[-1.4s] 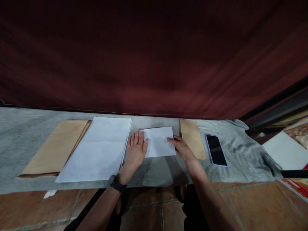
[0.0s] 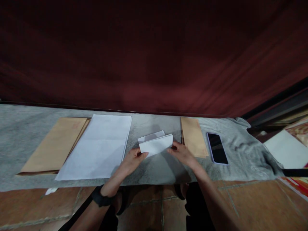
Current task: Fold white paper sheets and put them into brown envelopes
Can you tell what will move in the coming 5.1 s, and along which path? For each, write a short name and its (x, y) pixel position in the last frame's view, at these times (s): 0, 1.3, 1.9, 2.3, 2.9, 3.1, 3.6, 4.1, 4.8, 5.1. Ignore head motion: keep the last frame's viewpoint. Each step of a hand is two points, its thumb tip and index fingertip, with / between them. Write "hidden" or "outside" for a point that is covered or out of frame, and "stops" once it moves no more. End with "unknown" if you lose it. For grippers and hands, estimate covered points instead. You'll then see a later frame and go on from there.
left hand: (148, 153)/(150, 154) (143, 150)/(142, 143) (155, 160)/(153, 146) (151, 159)/(149, 146) (144, 160)/(153, 153) (145, 160)/(153, 153) (146, 159)/(151, 153) (158, 156)/(153, 142) (158, 152)/(159, 139) (153, 151)/(156, 139)
right hand: (168, 150)/(167, 149) (164, 148)/(162, 140) (153, 162)/(153, 148) (155, 163)/(158, 147) (158, 159)/(163, 145) (157, 159)/(163, 144) (154, 158)/(154, 146) (155, 157)/(154, 144) (156, 147)/(158, 137) (155, 149)/(156, 138)

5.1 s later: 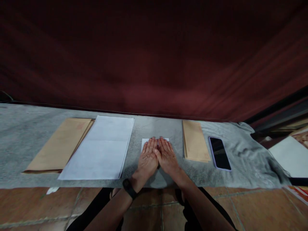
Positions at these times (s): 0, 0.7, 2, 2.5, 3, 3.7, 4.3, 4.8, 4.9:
left hand: (155, 154)/(158, 142) (152, 151)/(148, 139) (155, 170)/(155, 154) (151, 165)/(147, 151) (156, 160)/(159, 146) (150, 150)/(143, 140) (156, 155)/(154, 143) (158, 156)/(159, 144) (158, 156)/(159, 145)
right hand: (156, 152)/(158, 141) (162, 153)/(166, 141) (159, 169)/(163, 153) (162, 167)/(168, 151) (155, 158)/(156, 145) (159, 153)/(165, 141) (164, 152)/(165, 141) (161, 151)/(161, 141) (162, 152)/(162, 141)

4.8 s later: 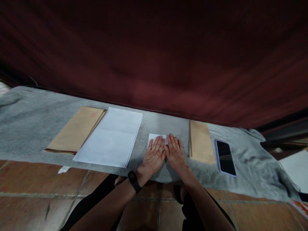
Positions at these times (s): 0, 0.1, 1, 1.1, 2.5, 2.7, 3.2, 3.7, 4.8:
left hand: (163, 152)/(165, 140) (163, 152)/(165, 141) (158, 148)/(158, 137) (158, 148)/(159, 137) (160, 156)/(163, 144) (161, 162)/(166, 149) (161, 162)/(161, 148) (159, 160)/(156, 145) (160, 158)/(160, 144)
right hand: (167, 147)/(168, 137) (167, 148)/(168, 138) (160, 157)/(163, 143) (158, 159)/(161, 145) (165, 158)/(169, 144) (162, 161)/(165, 147) (164, 161)/(169, 147) (166, 161)/(173, 146) (166, 158)/(173, 144)

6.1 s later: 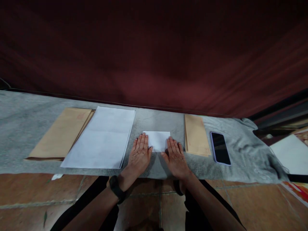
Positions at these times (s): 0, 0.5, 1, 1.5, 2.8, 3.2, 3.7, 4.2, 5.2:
left hand: (151, 148)/(148, 136) (156, 148)/(159, 136) (154, 145)/(154, 133) (152, 143)/(150, 132) (152, 144)/(149, 133) (152, 144)/(149, 133) (164, 160)/(159, 143) (157, 157)/(150, 142) (154, 146)/(156, 135)
right hand: (163, 153)/(168, 140) (157, 147)/(159, 135) (158, 145)/(162, 134) (161, 145)/(167, 133) (153, 158)/(160, 143) (160, 156)/(166, 142) (164, 155)/(168, 142) (164, 156)/(171, 142) (158, 146)/(160, 135)

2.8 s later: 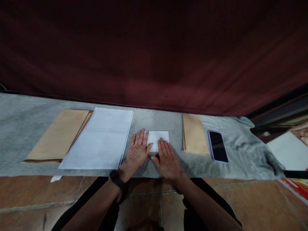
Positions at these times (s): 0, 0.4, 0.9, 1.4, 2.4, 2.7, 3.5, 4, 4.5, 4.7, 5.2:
folded white paper sheet: (155, 141) (155, 141) (154, 141) (155, 141) (155, 141) (155, 141) (155, 141) (158, 143) (161, 138) (155, 141) (153, 142)
left hand: (151, 144)/(148, 133) (150, 144)/(147, 133) (163, 160)/(157, 143) (155, 156)/(148, 142) (153, 146)/(154, 135) (153, 144)/(150, 133) (146, 139)/(141, 131) (148, 140)/(145, 130) (152, 140)/(147, 130) (148, 140)/(141, 126) (142, 140)/(143, 126)
right hand: (152, 158)/(158, 142) (159, 156)/(165, 141) (162, 155)/(166, 142) (162, 156)/(169, 141) (156, 146)/(159, 134) (158, 145)/(163, 133) (152, 154)/(157, 139) (149, 157)/(154, 139) (173, 136)/(165, 134) (167, 140)/(167, 138) (165, 145)/(166, 135)

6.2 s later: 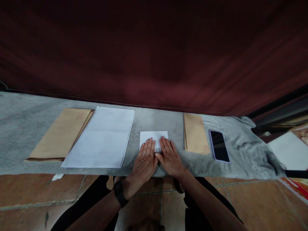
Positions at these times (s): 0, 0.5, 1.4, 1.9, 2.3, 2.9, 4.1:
left hand: (155, 156)/(155, 142) (152, 154)/(146, 140) (157, 148)/(160, 134) (155, 144)/(152, 133) (153, 143)/(148, 133) (152, 144)/(151, 133) (155, 151)/(156, 139)
right hand: (157, 155)/(160, 141) (161, 155)/(166, 140) (158, 145)/(159, 135) (159, 145)/(163, 133) (160, 145)/(165, 133) (152, 152)/(155, 139) (162, 148)/(162, 137)

